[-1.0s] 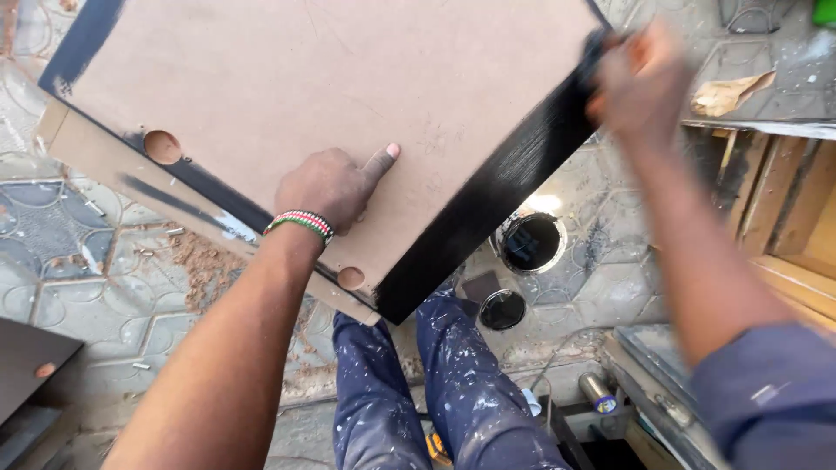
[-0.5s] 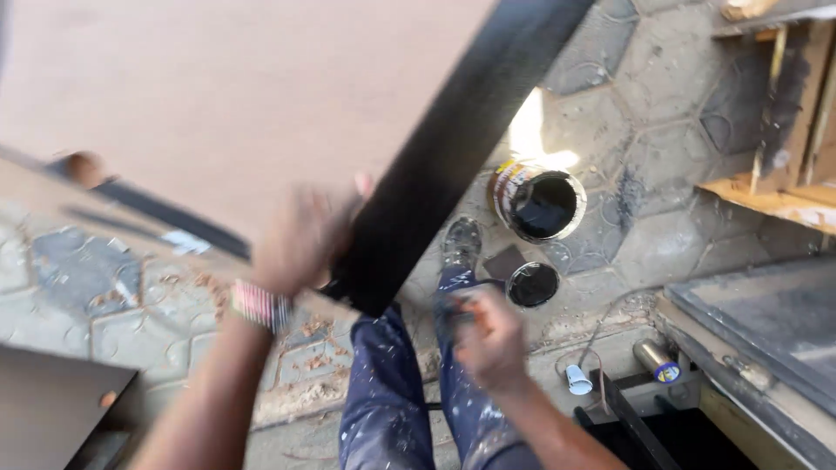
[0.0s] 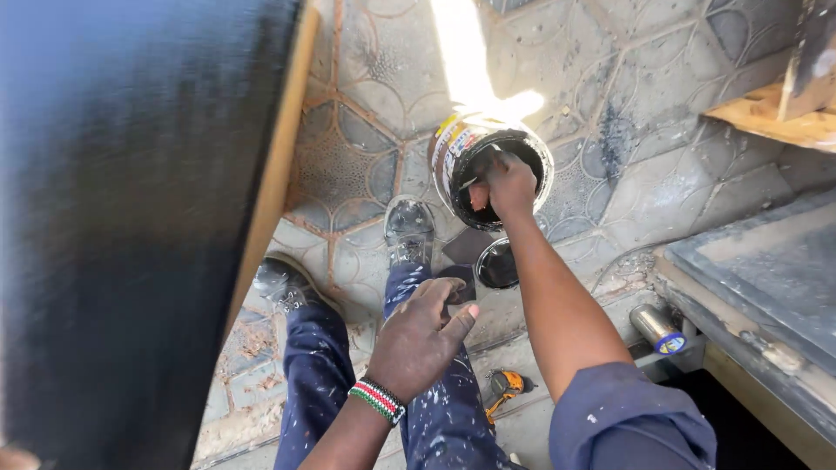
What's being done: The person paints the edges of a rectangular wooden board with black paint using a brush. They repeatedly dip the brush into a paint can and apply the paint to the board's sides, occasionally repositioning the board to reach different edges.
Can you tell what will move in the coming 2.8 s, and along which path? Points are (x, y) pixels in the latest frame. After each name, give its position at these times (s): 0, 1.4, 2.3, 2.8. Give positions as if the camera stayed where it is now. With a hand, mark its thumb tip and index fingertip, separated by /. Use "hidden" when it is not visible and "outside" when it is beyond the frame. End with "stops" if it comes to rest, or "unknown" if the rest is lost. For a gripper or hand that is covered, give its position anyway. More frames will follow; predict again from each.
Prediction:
paint-soaked orange sponge applicator: (482, 172) (486, 186) (489, 188) (507, 228)
left hand: (472, 311)/(460, 291) (434, 327)/(427, 317) (419, 335)/(413, 328) (81, 433)/outside
right hand: (493, 165)/(488, 157) (493, 179)/(493, 185) (498, 180)/(504, 183) (510, 231)/(491, 163)

